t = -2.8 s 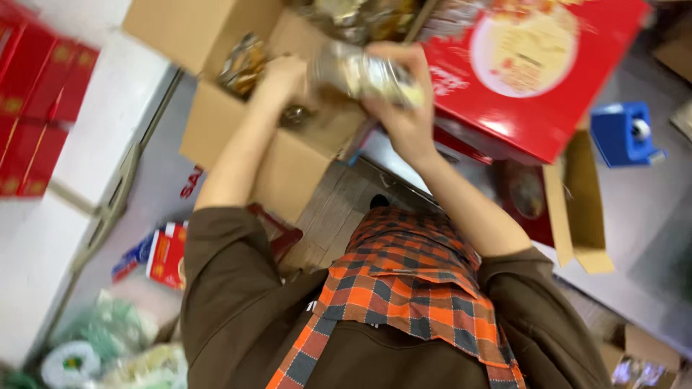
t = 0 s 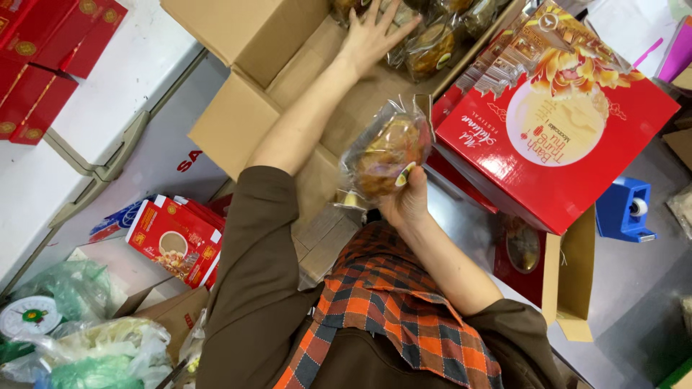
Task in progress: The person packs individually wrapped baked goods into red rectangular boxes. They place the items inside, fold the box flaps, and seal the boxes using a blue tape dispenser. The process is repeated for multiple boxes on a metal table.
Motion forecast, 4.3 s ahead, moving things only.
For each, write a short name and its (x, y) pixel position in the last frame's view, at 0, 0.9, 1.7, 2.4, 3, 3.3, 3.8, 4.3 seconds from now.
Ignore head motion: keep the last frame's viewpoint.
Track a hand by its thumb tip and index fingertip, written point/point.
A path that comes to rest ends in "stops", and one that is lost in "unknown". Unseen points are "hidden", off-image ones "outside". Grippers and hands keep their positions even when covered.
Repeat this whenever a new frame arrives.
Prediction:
pair of wrapped brown mooncakes: (386, 153) (389, 166) (524, 274) (429, 206) (669, 240) (594, 139) (589, 120) (585, 102)
wrapped brown mooncake: hidden hidden (407, 57) (421, 60) outside (465, 42) outside (612, 133)
right hand: (422, 168)/(388, 141) (411, 140)/(373, 124) (566, 265)/(548, 245) (453, 228)/(447, 190) outside/(691, 231) (622, 127)/(623, 125) (599, 124)/(594, 129) (629, 135)/(600, 122)

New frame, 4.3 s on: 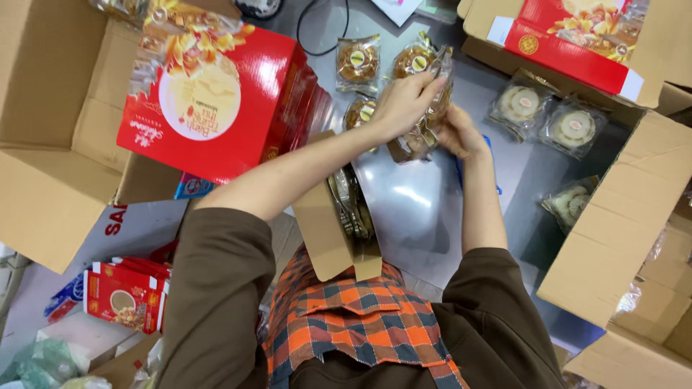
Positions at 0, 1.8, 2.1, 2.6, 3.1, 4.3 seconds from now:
wrapped brown mooncake: (424, 113) (277, 190) stops
wrapped brown mooncake: hidden (182, 112) (188, 117) (127, 80) (116, 75) (470, 89)
left hand: (443, 78)/(424, 92) (195, 71)/(181, 55) (196, 72)/(188, 65) (104, 51)/(101, 59) (77, 96)/(90, 103) unknown
right hand: (453, 104)/(433, 97) (205, 196)/(193, 179) (203, 190)/(189, 171) (168, 222)/(159, 206) (312, 210)/(307, 146) (460, 97)/(494, 75)

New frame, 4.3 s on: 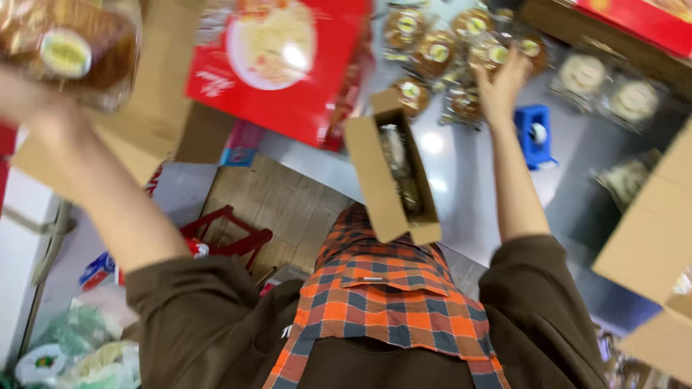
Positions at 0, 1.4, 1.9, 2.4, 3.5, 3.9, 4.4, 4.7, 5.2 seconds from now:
red rectangular mooncake box: (391, 170) (388, 161) (397, 158) (424, 171) (446, 168) (450, 174) (453, 164) (448, 153) (453, 163)
wrapped brown mooncake: (465, 103) (465, 103) (493, 132) (441, 209) (422, 199) hidden hidden hidden hidden
wrapped brown mooncake: (489, 56) (472, 72) stops
right hand: (479, 67)/(518, 43) (454, 113)/(436, 130) (518, 138)/(514, 140) (457, 204)/(466, 204) (511, 137)/(494, 116) (496, 178)/(510, 167) (453, 195)/(468, 135) (457, 177)/(460, 131) (454, 198)/(458, 137)

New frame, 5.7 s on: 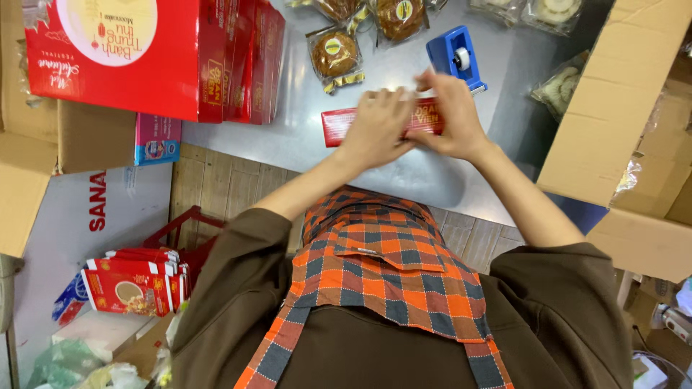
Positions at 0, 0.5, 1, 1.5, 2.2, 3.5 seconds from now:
red rectangular mooncake box: (381, 122) (395, 119) (398, 120) (395, 118) (395, 117) (402, 116)
left hand: (416, 143)/(414, 94) (440, 139)/(459, 102) (440, 137)/(455, 99) (439, 128)/(449, 88) (438, 123)/(449, 82) (456, 127)/(454, 103)
right hand: (411, 131)/(426, 71) (479, 85)/(484, 82) (478, 108)/(482, 108) (463, 123)/(468, 122) (446, 114)/(447, 120) (439, 127)/(442, 127)

